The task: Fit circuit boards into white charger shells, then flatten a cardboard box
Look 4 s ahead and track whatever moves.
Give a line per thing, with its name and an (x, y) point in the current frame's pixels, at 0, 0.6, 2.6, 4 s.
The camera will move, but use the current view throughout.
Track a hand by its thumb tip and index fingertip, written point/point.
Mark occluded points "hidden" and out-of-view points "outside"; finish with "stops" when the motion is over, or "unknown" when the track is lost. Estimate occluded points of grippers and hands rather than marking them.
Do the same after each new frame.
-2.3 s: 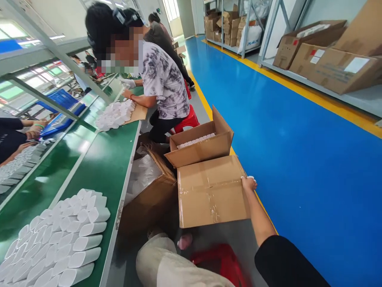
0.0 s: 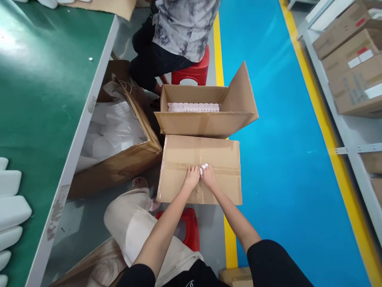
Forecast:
taped brown cardboard box: (201, 170) (201, 169) (200, 174) (199, 194)
left hand: (202, 176)/(200, 169) (202, 175)/(200, 168) (203, 179)/(200, 173) (194, 225)/(190, 217)
right hand: (198, 171)/(200, 169) (199, 169)/(201, 167) (200, 176)/(203, 174) (211, 227)/(209, 220)

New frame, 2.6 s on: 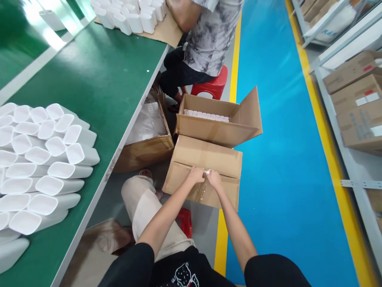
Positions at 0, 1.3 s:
taped brown cardboard box: (204, 172) (201, 188)
left hand: (207, 176)/(204, 171) (192, 213)/(190, 206)
right hand: (204, 174)/(207, 172) (208, 219)/(207, 213)

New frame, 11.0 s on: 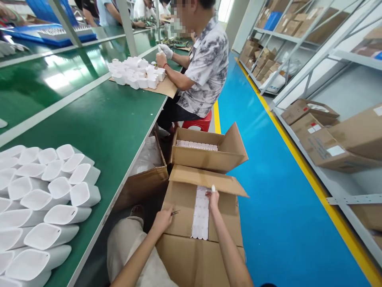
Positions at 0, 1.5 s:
dark metal tweezers: (173, 212) (164, 221)
left hand: (174, 216)/(172, 211) (157, 219)/(165, 211)
right hand: (208, 179)/(206, 179) (204, 217)/(205, 211)

